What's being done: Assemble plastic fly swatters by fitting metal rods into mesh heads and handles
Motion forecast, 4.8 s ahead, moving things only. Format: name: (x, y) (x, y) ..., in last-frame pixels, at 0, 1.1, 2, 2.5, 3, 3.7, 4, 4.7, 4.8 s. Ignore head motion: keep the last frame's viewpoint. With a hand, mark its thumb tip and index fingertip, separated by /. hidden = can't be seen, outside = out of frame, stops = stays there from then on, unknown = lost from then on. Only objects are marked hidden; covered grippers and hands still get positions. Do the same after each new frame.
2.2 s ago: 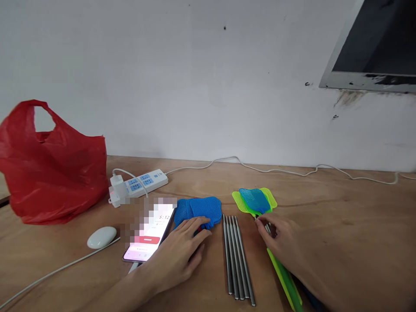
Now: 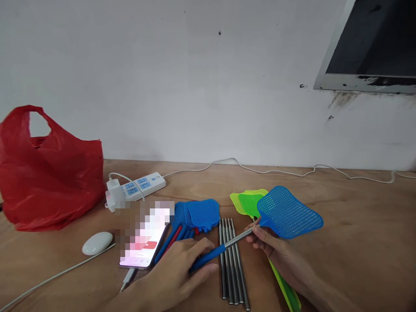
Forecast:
blue mesh swatter head: (288, 212) (291, 204) (286, 203) (273, 211) (277, 211) (281, 216) (279, 217) (300, 226) (306, 226)
blue plastic handle: (203, 259) (199, 270) (197, 255) (198, 254) (201, 254) (204, 256) (204, 256) (214, 262) (218, 264)
metal rod: (238, 238) (236, 243) (237, 230) (228, 236) (231, 236) (232, 239) (232, 240) (239, 250) (242, 251)
left hand: (215, 265)/(216, 261) (217, 265)/(206, 282) (209, 253)/(208, 261) (208, 251)/(208, 255) (212, 253)/(211, 258) (213, 256)/(210, 264) (214, 255)/(211, 264) (219, 265)/(210, 284) (219, 266)/(212, 285)
right hand: (254, 227)/(251, 228) (262, 220)/(263, 223) (271, 209)/(273, 217) (255, 221)/(263, 238) (257, 221)/(257, 237) (257, 222)/(251, 226) (257, 223)/(247, 228) (249, 239)/(242, 245) (253, 240)/(245, 247)

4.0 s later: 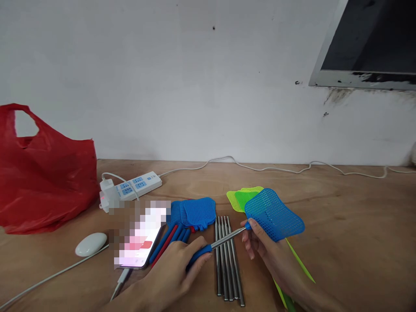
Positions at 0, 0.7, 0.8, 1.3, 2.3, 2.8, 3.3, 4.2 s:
blue mesh swatter head: (274, 214) (293, 222) (299, 222) (290, 216) (282, 183) (280, 187) (283, 189) (254, 181)
blue plastic handle: (197, 255) (207, 260) (211, 262) (209, 255) (194, 243) (193, 242) (186, 241) (189, 249)
metal rod: (227, 237) (234, 247) (237, 249) (236, 243) (245, 230) (247, 238) (247, 241) (271, 247)
left hand: (210, 253)/(207, 262) (213, 263)/(206, 281) (214, 264)/(207, 282) (215, 259)/(210, 280) (197, 244)/(196, 244) (192, 244)/(194, 229) (186, 243)/(192, 230) (190, 240)/(191, 246)
right hand: (252, 220)/(242, 225) (242, 237)/(236, 243) (246, 237)/(239, 244) (247, 229)/(240, 237) (253, 201)/(250, 217) (253, 206)/(251, 225) (254, 208)/(253, 228) (257, 206)/(259, 230)

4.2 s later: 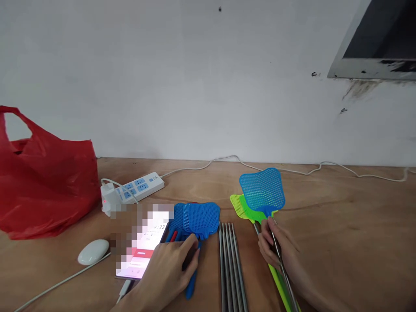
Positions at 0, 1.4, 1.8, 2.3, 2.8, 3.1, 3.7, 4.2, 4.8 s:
blue mesh swatter head: (263, 190) (242, 205) (234, 222) (217, 253) (217, 242) (200, 227) (202, 225) (198, 226) (198, 226)
blue plastic handle: (194, 273) (192, 263) (190, 282) stops
metal rod: (283, 267) (291, 272) (294, 279) (264, 268) (260, 266) (265, 254) (269, 253) (293, 271) (257, 245)
left hand: (195, 250)/(195, 256) (198, 251)/(195, 261) (200, 246)/(200, 246) (198, 241)/(200, 223) (199, 236)/(187, 238) (186, 220)/(182, 215) (185, 218)/(185, 211) (199, 243)/(208, 226) (201, 247)/(208, 237)
right hand: (267, 218)/(269, 244) (256, 230)/(268, 254) (253, 239)/(272, 268) (249, 258)/(259, 275) (244, 256)/(254, 269) (249, 246)/(261, 264) (252, 243)/(266, 264) (262, 223)/(266, 247) (270, 218)/(264, 229)

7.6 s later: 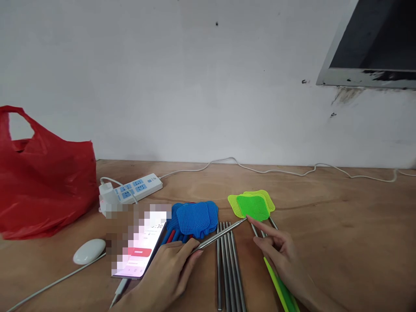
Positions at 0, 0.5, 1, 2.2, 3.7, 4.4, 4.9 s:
metal rod: (218, 236) (224, 242) (263, 258) (245, 268) (251, 268) stops
green mesh swatter head: (252, 206) (252, 206) (252, 206) (252, 206) (256, 197) (221, 228) (209, 255)
green plastic handle: (285, 292) (285, 292) (285, 292) (285, 292) (289, 289) (319, 305) hidden
metal rod: hidden hidden hidden hidden (270, 242) (275, 268) (271, 293)
left hand: (199, 251)/(200, 259) (206, 261)/(204, 272) (207, 275)/(222, 274) (205, 291)/(229, 264) (208, 283)/(228, 276) (192, 244)/(194, 217) (189, 248)/(200, 242)
right hand: (250, 236)/(243, 221) (252, 226)/(251, 220) (255, 217)/(255, 214) (246, 253)/(245, 260) (262, 225)/(268, 230) (247, 242)/(249, 266) (244, 271)/(250, 293)

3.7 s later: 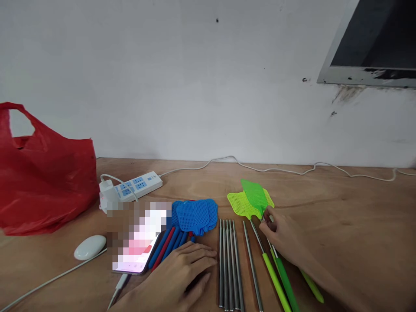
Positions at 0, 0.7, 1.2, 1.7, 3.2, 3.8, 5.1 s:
green mesh swatter head: (255, 194) (220, 224) (208, 250) (206, 249) (222, 230) (192, 214) (197, 215)
green plastic handle: (286, 283) (315, 295) hidden hidden (302, 294) (302, 293) (209, 245)
metal rod: (269, 238) (273, 263) (269, 287) (259, 277) (274, 244) (274, 242) (247, 234)
left hand: (207, 277)/(227, 271) (191, 240)/(194, 214) (188, 243)/(199, 238) (197, 232)/(193, 249) (201, 240)/(208, 225) (185, 219)/(189, 212) (204, 251)/(206, 250)
right hand: (261, 222)/(267, 227) (246, 238)/(247, 262) (242, 265)/(248, 288) (235, 273)/(249, 295) (249, 225)/(239, 230) (253, 216)/(251, 237) (250, 230)/(241, 232)

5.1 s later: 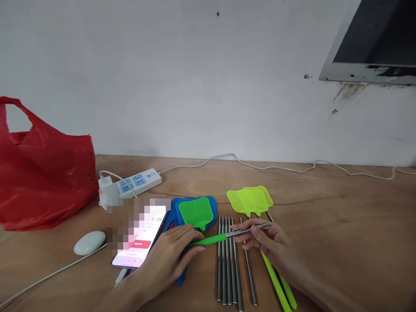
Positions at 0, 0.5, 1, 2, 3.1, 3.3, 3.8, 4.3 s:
green plastic handle: (208, 240) (193, 241) (188, 254) (181, 255) (184, 247) stops
metal rod: (246, 231) (265, 217) (259, 229) (233, 247) (226, 251) (225, 258) (228, 259) (237, 247)
left hand: (203, 246)/(205, 245) (192, 243)/(188, 248) (182, 260)/(169, 266) (198, 255)/(197, 256) (182, 269)/(175, 286) (194, 273)/(191, 284) (205, 282)/(202, 288) (219, 276)/(216, 295)
right hand: (249, 226)/(240, 228) (277, 203)/(273, 209) (267, 207)/(263, 217) (258, 219)/(253, 223) (266, 239)/(263, 240) (257, 247)/(256, 251) (254, 242)/(253, 243) (254, 232)/(248, 238)

